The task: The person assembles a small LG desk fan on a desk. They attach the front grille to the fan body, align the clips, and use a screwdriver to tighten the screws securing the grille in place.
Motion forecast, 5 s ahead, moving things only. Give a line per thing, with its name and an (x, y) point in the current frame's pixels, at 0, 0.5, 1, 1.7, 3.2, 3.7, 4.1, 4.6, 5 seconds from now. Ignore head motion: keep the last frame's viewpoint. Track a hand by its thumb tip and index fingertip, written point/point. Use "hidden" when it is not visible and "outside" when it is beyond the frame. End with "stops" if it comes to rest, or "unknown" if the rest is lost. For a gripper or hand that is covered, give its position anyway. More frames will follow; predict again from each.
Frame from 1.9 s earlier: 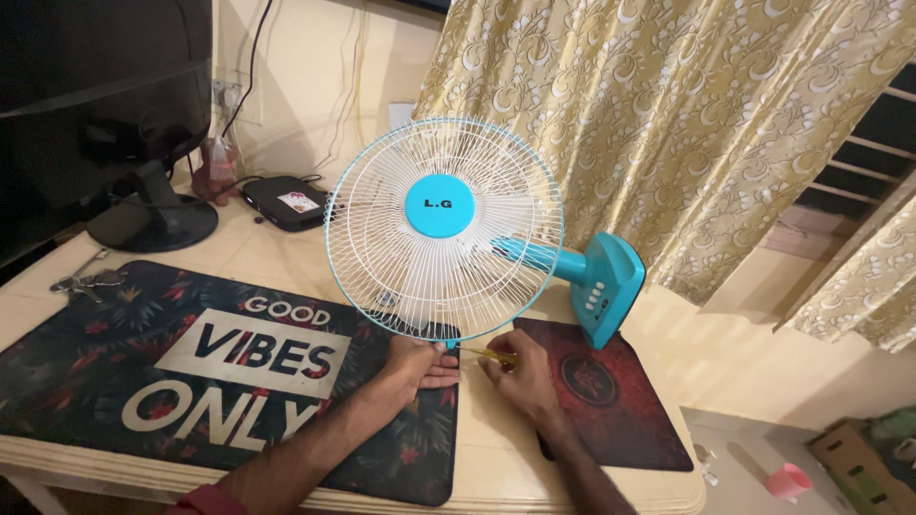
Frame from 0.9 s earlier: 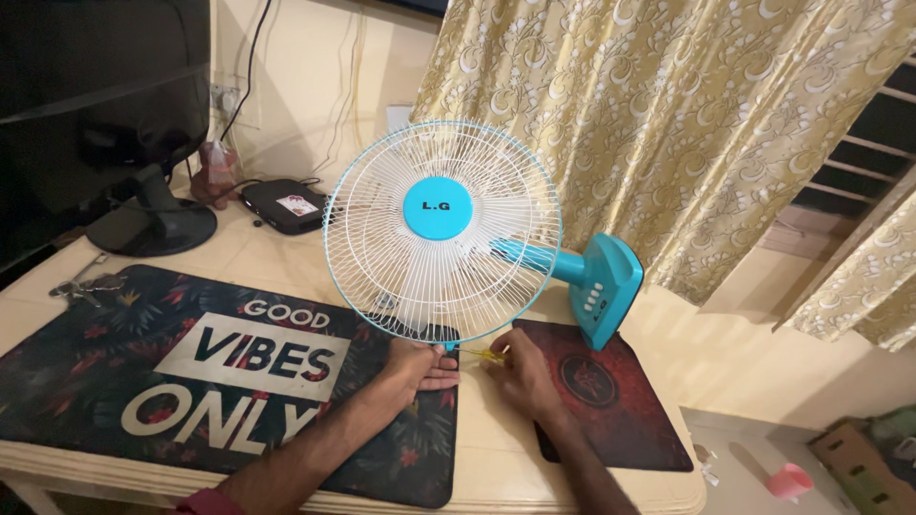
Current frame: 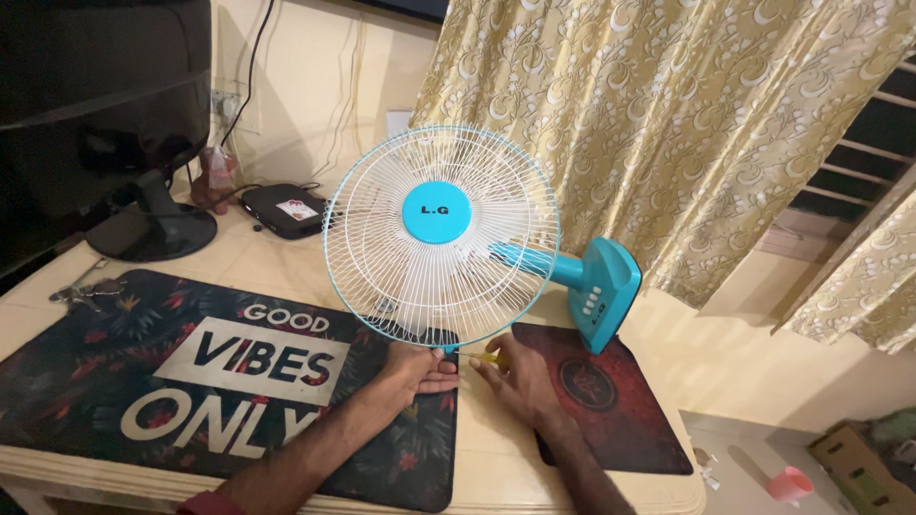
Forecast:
small yellow screwdriver: (487, 356) (480, 352) (478, 353) (483, 354) (473, 353) (472, 353) (472, 354) (505, 357) (530, 360)
left hand: (440, 351)/(445, 353) (438, 352)/(441, 352) (436, 351)/(441, 353) (439, 352)/(443, 351) (436, 347)/(440, 353) (436, 348)/(438, 353) (437, 348)/(442, 355) (411, 328)/(410, 331) (397, 304)/(399, 324)
right hand: (482, 359)/(492, 353) (480, 348)/(488, 353) (477, 355)/(483, 348) (470, 363)/(489, 350) (473, 352)/(478, 357) (474, 363)/(475, 353) (474, 361)/(472, 349) (515, 344)/(515, 328) (528, 297)/(534, 274)

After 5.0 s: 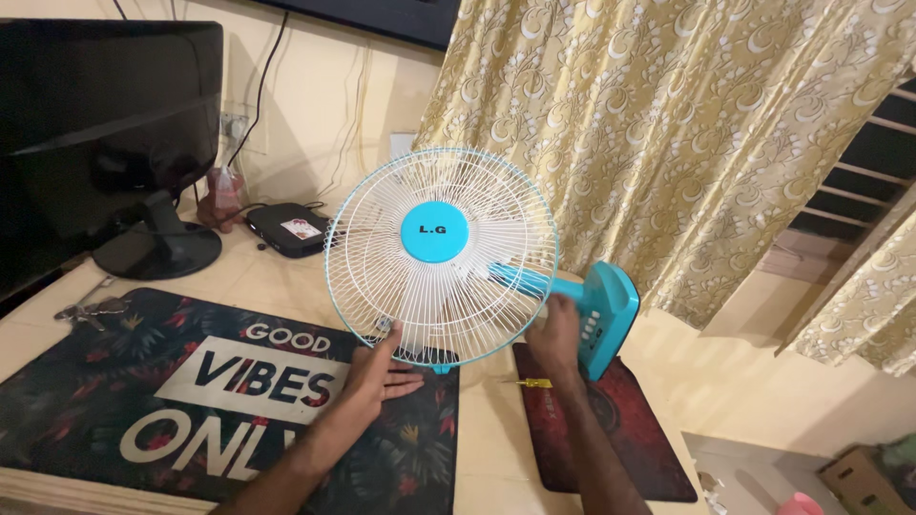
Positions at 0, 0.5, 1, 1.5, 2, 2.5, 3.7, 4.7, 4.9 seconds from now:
small yellow screwdriver: (531, 382) (508, 380) (485, 375) (475, 369) (473, 376) (477, 373) (483, 373) (477, 374) (483, 380)
left hand: (398, 324)/(400, 345) (397, 326)/(404, 344) (438, 374)/(440, 377) (437, 371)/(444, 373) stops
right hand: (529, 318)/(535, 296) (508, 374)/(515, 364) (495, 387)/(490, 377) (475, 376)/(473, 364) (473, 384)/(473, 372) (472, 380)/(476, 366) (484, 374)/(485, 367) (477, 372)/(486, 377) (472, 384)/(482, 377)

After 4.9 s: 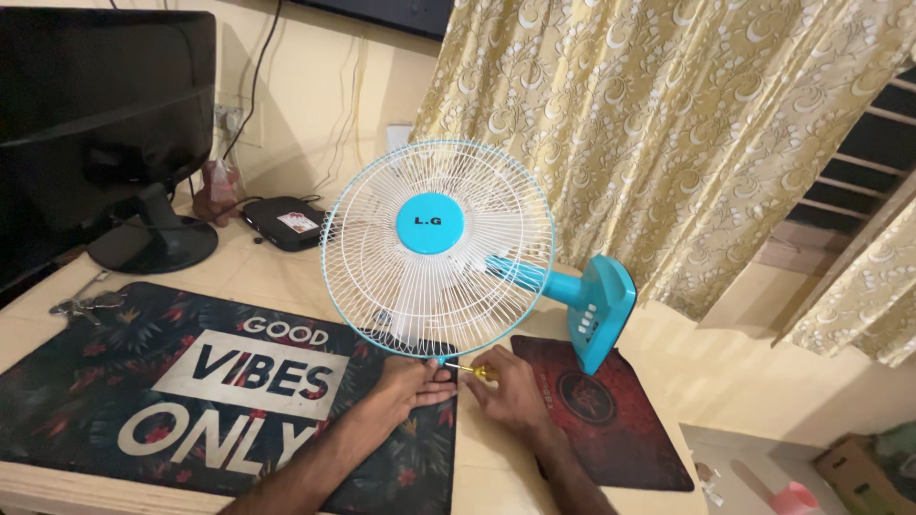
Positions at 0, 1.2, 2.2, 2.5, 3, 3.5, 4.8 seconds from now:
small yellow screwdriver: (477, 372) (469, 368) (466, 365) (460, 365) (463, 367) (461, 369) (532, 387)
left hand: (436, 361)/(439, 364) (432, 360)/(435, 362) (432, 360)/(435, 362) (432, 359)/(435, 363) (431, 360)/(432, 362) (431, 360)/(434, 361) (412, 321)/(403, 331)
right hand: (466, 376)/(476, 370) (467, 376)/(477, 366) (466, 372)/(469, 365) (468, 363)/(468, 364) (464, 369)/(468, 364) (464, 374)/(470, 368) (524, 324)/(524, 281)

